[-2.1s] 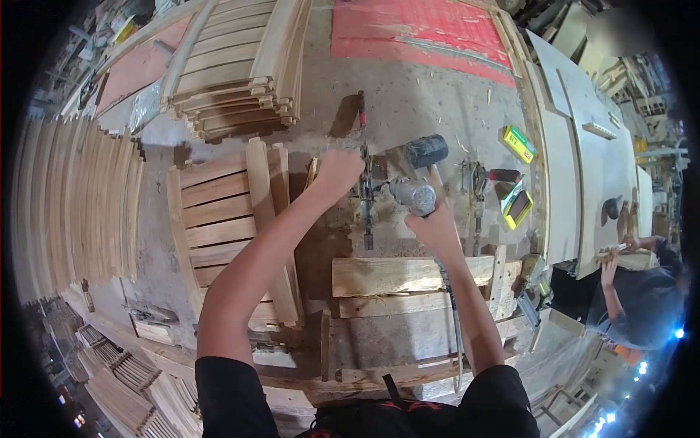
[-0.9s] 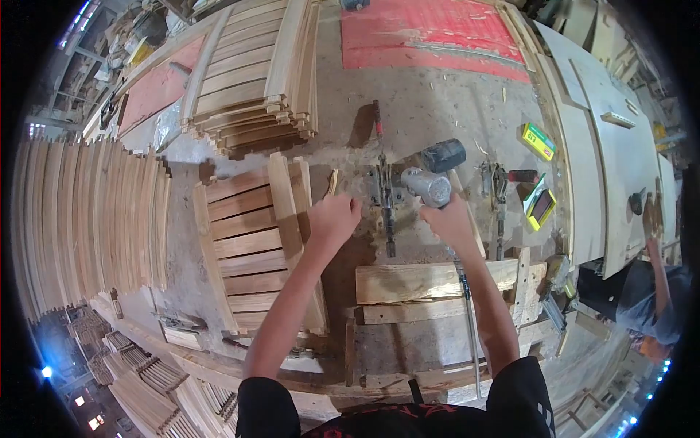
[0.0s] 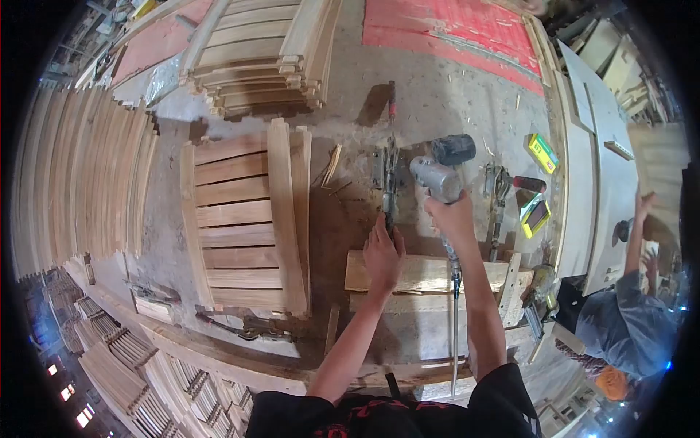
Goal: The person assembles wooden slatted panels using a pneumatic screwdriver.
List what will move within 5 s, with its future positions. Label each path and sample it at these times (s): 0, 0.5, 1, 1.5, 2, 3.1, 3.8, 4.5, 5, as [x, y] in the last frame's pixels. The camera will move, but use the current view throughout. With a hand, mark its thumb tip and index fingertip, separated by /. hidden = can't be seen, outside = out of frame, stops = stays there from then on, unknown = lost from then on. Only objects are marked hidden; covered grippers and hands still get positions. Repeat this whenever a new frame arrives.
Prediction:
silver pneumatic screwdriver: [440, 181] [438, 160] [455, 179] [442, 158] [419, 125] [438, 144] [444, 149] [443, 151] [459, 157]
right hand: [428, 200]/[435, 195] [435, 183]/[444, 169] [445, 201]/[447, 193] [434, 185]/[436, 179] [429, 156]/[438, 156] [439, 172]/[446, 175] [440, 178]/[442, 173] [439, 179]/[441, 175] [452, 187]/[453, 181]

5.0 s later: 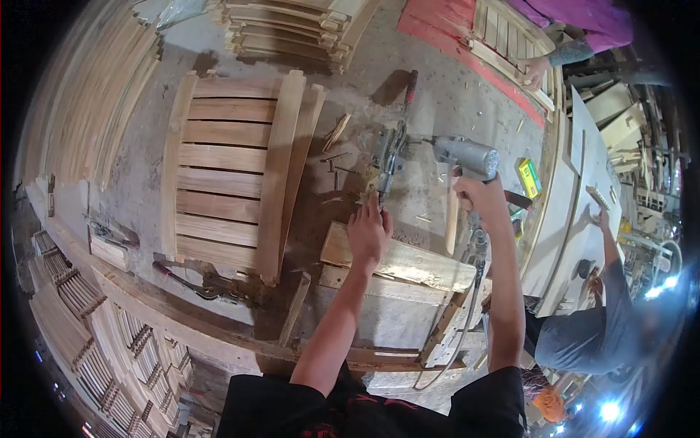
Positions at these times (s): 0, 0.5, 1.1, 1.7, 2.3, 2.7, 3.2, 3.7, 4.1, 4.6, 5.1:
silver pneumatic screwdriver: [470, 157] [451, 144] [444, 110] [452, 119] [444, 121] [422, 113] [447, 113] [444, 125] stops
right hand: [457, 182]/[457, 177] [438, 166]/[441, 170] [443, 137]/[447, 141] [449, 148]/[455, 151] [444, 152]/[449, 155] [434, 147]/[436, 154] [444, 144]/[449, 148] [440, 153]/[445, 158] [445, 156]/[452, 161] stops

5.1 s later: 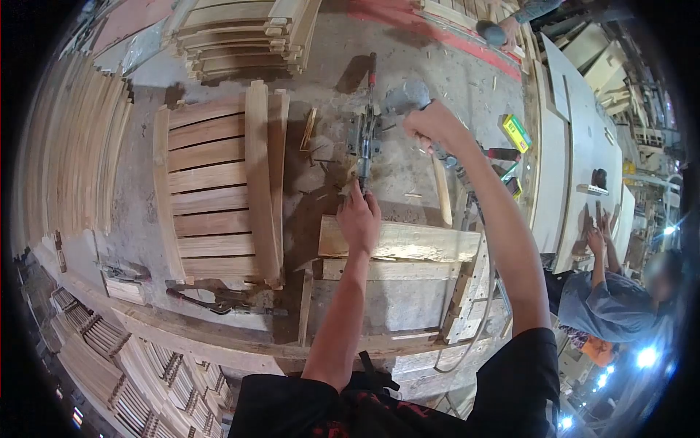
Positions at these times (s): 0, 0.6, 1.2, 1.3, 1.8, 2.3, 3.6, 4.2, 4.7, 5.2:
silver pneumatic screwdriver: [410, 99] [414, 108] [412, 106] [411, 106] [396, 91] [393, 100] [366, 93] [397, 107] [396, 110] [390, 108]
right hand: [414, 130]/[419, 133] [411, 134]/[417, 138] [412, 134]/[420, 138] [412, 133]/[419, 137] [410, 122]/[417, 127] [393, 132]/[401, 131] [375, 125]/[386, 129] [396, 138]/[396, 134] [396, 140]/[396, 136] [390, 135]/[395, 136]

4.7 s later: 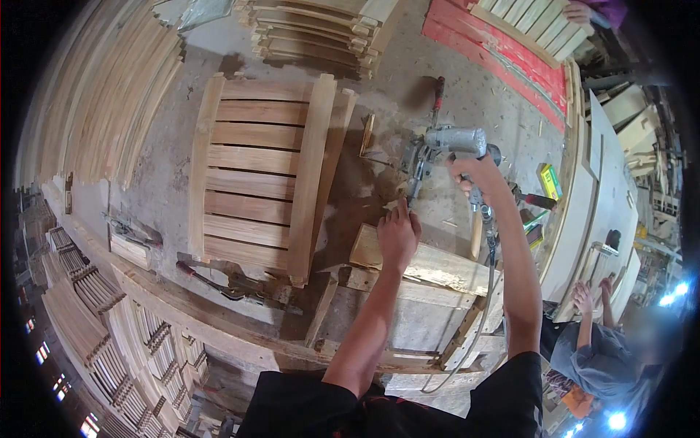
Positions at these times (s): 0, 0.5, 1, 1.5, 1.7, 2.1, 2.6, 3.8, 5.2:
silver pneumatic screwdriver: [460, 141] [456, 138] [446, 139] [448, 133] [449, 133] [447, 134] [443, 132] [428, 121] [451, 128]
right hand: [455, 170]/[455, 166] [451, 164]/[455, 167] [449, 167]/[454, 167] [447, 160]/[455, 164] [446, 160]/[454, 164] [445, 162]/[453, 165] [442, 159]/[452, 161] [437, 149]/[447, 145] [451, 157]/[452, 155]

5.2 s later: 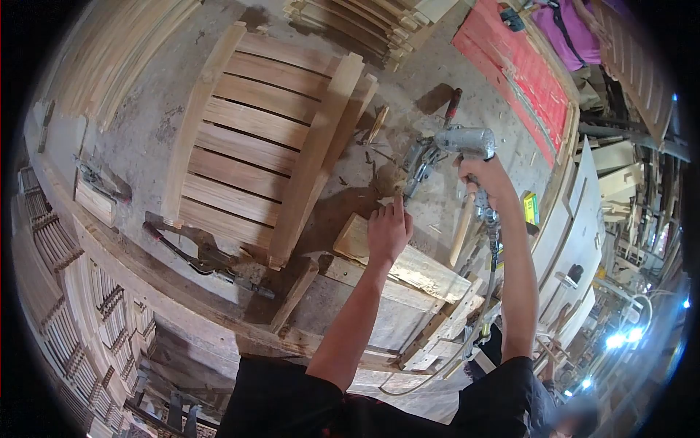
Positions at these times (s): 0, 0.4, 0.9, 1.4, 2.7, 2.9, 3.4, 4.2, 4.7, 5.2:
silver pneumatic screwdriver: [468, 141] [466, 135] [462, 137] [457, 141] [464, 142] [467, 149] [470, 151] [464, 145] [450, 130] [465, 143]

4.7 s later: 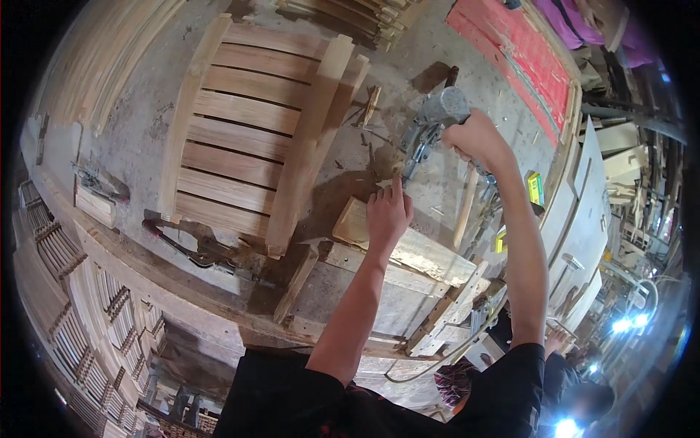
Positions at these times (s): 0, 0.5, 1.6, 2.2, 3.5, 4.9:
silver pneumatic screwdriver: [446, 107] [463, 120] [463, 112] [460, 120] [459, 120] [455, 114]

